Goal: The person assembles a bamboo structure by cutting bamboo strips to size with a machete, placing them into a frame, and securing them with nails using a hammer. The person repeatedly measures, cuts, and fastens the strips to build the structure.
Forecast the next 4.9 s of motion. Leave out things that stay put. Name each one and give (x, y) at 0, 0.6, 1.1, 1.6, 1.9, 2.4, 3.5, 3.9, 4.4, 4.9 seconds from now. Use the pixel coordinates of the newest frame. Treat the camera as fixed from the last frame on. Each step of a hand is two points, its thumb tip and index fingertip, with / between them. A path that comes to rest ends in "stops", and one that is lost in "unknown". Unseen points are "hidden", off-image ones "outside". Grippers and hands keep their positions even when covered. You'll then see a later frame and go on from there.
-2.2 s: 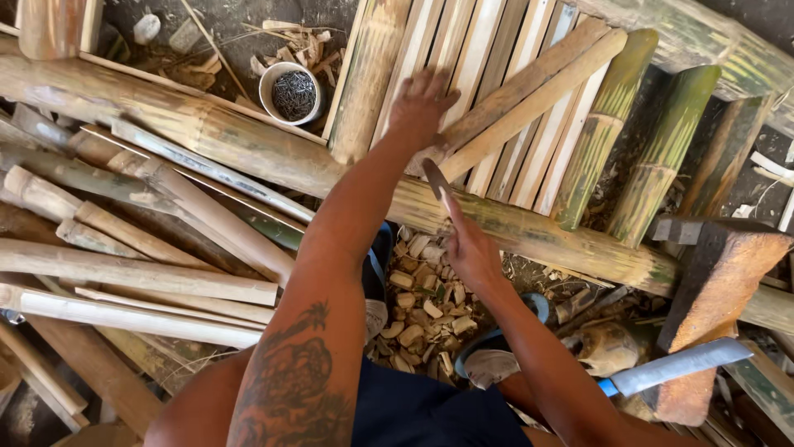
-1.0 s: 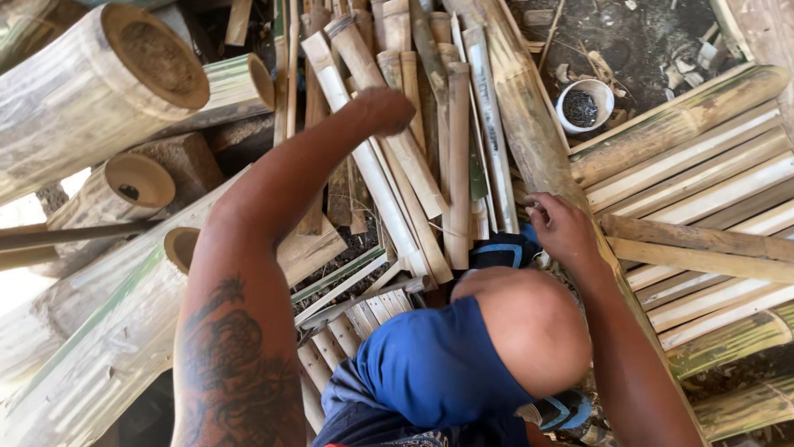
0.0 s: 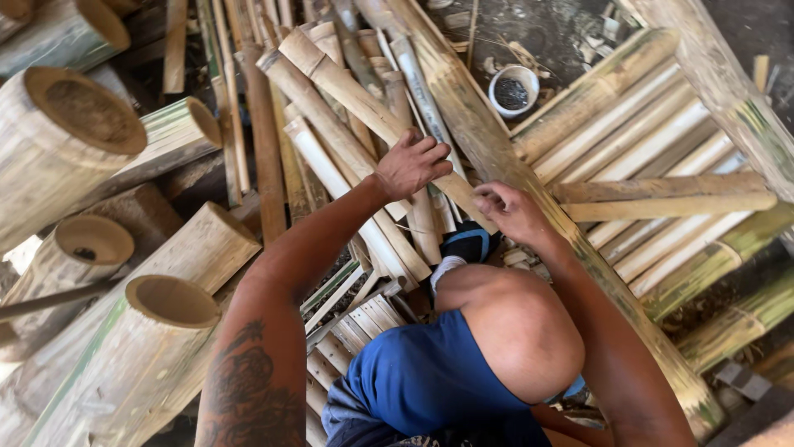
tan bamboo strip with a node at one end: (387, 127) (417, 150) (407, 151) (407, 151) (407, 151) (407, 151) hidden hidden hidden hidden
bamboo strip with black speckles: hidden hidden hidden (406, 156) (516, 156) (719, 181) outside (767, 439) (737, 434) (750, 440)
left hand: (428, 174)/(440, 170) (416, 159)/(443, 141) (353, 219)/(376, 205) (431, 154)/(432, 149) (527, 157)/(543, 141) (699, 173)/(732, 164) outside outside outside outside
right hand: (480, 200)/(479, 190) (530, 202)/(551, 172) (508, 218)/(511, 204) (522, 224)/(527, 208) (549, 228)/(557, 214) (633, 250)/(627, 242) outside outside outside outside

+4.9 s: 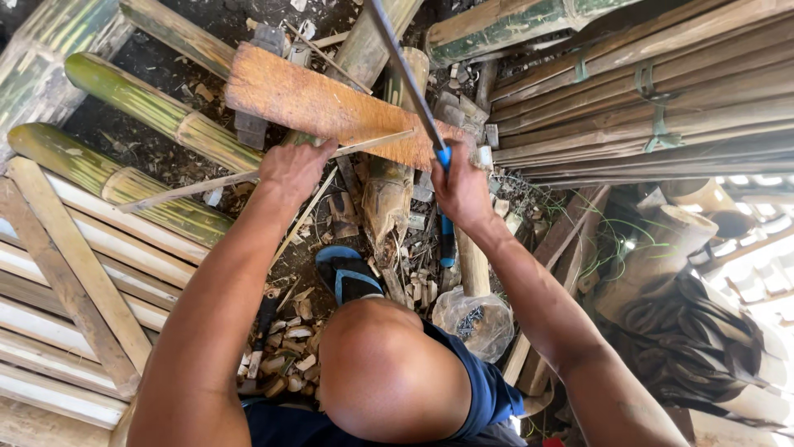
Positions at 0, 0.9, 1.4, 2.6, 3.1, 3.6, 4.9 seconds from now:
machete with blue handle: (416, 93) (431, 124) (500, 89) (437, 59) (384, 50) (426, 49) (398, 80)
bamboo strip with black speckles: (270, 171) (287, 83) (253, 109) (301, 108) (299, 86) (306, 70) (298, 25)
left hand: (299, 146)/(339, 126) (328, 94)/(310, 77) (283, 100)/(241, 87) (363, 103)/(352, 82) (365, 96)/(356, 76) (372, 92)/(366, 77) (364, 74)/(360, 57)
right hand: (439, 159)/(448, 147) (439, 179)/(450, 169) (469, 168)/(480, 158) (441, 148)/(449, 131) (410, 132)/(420, 124) (428, 139)/(441, 128) (415, 142)/(427, 139)

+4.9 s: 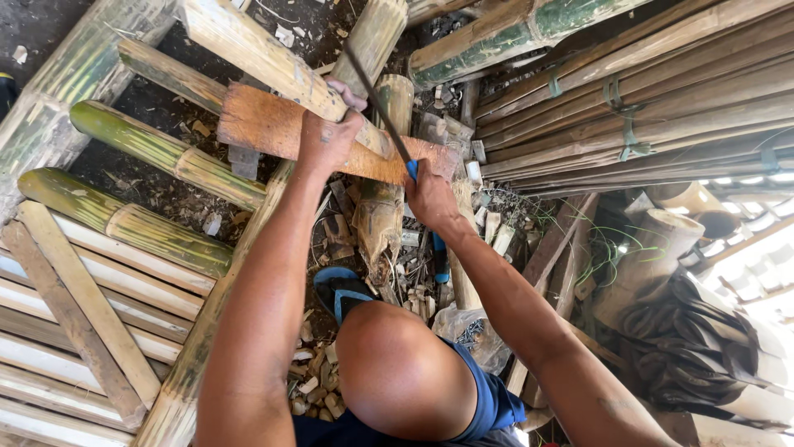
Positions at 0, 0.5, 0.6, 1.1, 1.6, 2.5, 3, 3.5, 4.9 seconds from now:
machete with blue handle: (386, 118) (388, 132) (393, 143) (355, 216) stops
bamboo strip with black speckles: (298, 81) (300, 89) (286, 89) outside outside (6, 326) (11, 326) (18, 332) outside
left hand: (356, 115)/(351, 100) (355, 123)/(364, 109) (348, 129)/(355, 95) outside (35, 375)/outside (108, 408)/(54, 398) (108, 408)/(57, 401) (114, 419)/(82, 419) outside
right hand: (407, 171)/(418, 167) (408, 193)/(423, 182) (403, 214)/(420, 192) (250, 172)/(252, 156) (2, 257)/outside (18, 226)/outside (20, 219)/outside (22, 219)/outside (257, 360)/(236, 366)

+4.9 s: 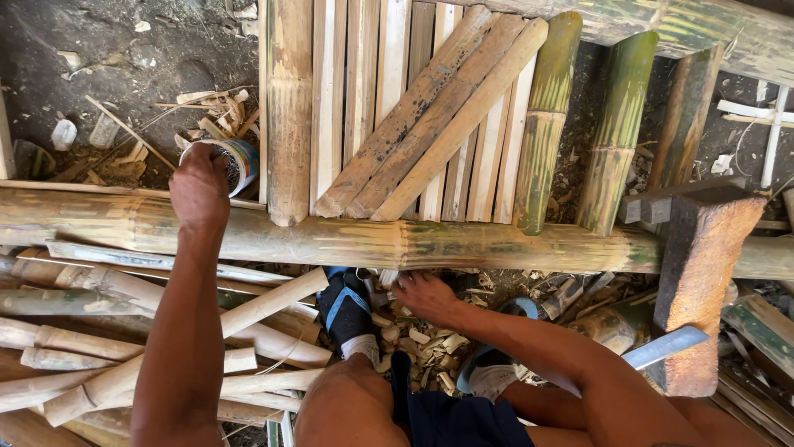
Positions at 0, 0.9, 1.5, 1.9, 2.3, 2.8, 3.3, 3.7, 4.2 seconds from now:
claw hammer: hidden (424, 255) (532, 49) (509, 23) (496, 19) outside (503, 18) (520, 27) (394, 206)
bamboo strip with black speckles: (403, 112) (403, 112) (403, 112) (407, 108) (405, 110) (415, 99) (415, 103) (435, 86) (413, 120)
left hand: (217, 152)/(213, 156) (365, 89)/(369, 89) (453, 18)/(455, 10) (463, 24)/(463, 19) (463, 23)/(463, 18) (446, 35)/(450, 4) (442, 37)/(448, 2) (415, 106)/(415, 83) (356, 198)/(339, 176)
right hand: (414, 298)/(399, 282) (449, 266)/(439, 250) (531, 100)/(550, 52) (517, 83)/(523, 26) (509, 80)/(516, 24) (525, 63)/(550, 7) (505, 80)/(520, 29) (515, 84)/(532, 27) (406, 235)/(407, 198)

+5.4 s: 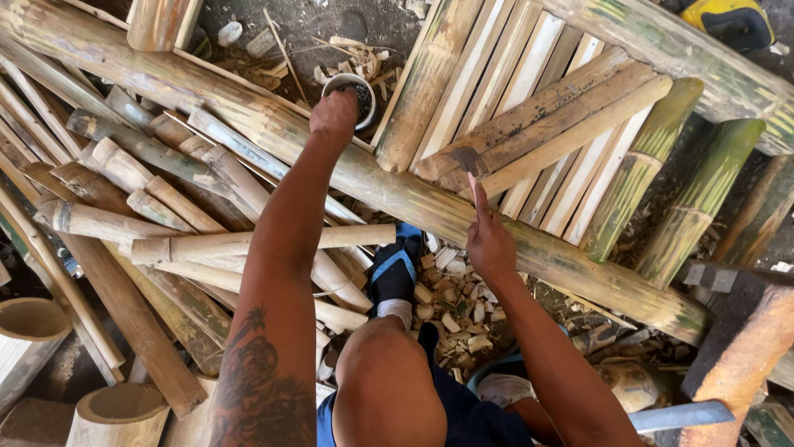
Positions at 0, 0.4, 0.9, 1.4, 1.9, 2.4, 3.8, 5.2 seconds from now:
claw hammer: (475, 189) (475, 190) (481, 189) (465, 199) (490, 205) (471, 201) (447, 260) hidden
left hand: (347, 104)/(344, 101) (381, 119)/(388, 122) (433, 177)/(433, 168) (439, 174)/(436, 165) (460, 153)/(475, 101) (463, 158)/(488, 98) (443, 142)/(444, 125) (238, 288)/(251, 259)
right hand: (476, 222)/(482, 184) (475, 221)/(481, 183) (478, 218)/(487, 181) (462, 233)/(470, 228) (481, 242)/(491, 230) (466, 238)/(473, 232) (471, 274)/(473, 257) (391, 275)/(385, 262)

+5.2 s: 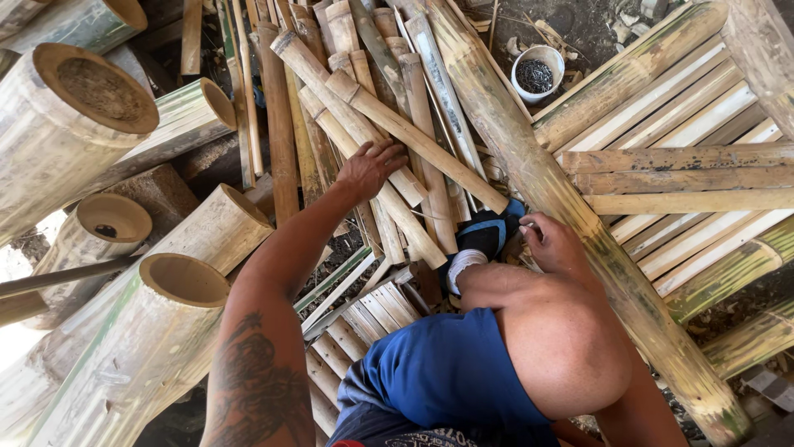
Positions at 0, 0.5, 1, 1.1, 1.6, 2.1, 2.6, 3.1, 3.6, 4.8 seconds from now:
pale wide bamboo strip: (347, 118) (359, 134) (360, 112) (360, 112) (360, 112) (360, 112) hidden hidden hidden hidden
pale yellow bamboo strip: (387, 199) (387, 199) (391, 187) (375, 136) (559, 108) (763, 137) outside (737, 407) (723, 412) (725, 420)
left hand: (386, 174)/(407, 158) (403, 153)/(415, 152) (385, 187)/(403, 175) (402, 160)/(420, 149) (553, 112)/(575, 90) (727, 134)/(761, 120) outside outside outside outside
right hand: (523, 231)/(523, 219) (524, 232)/(524, 221) (522, 234)/(522, 225) (523, 232)/(524, 223) (561, 235)/(561, 230) (685, 245)/(676, 243) outside outside outside outside

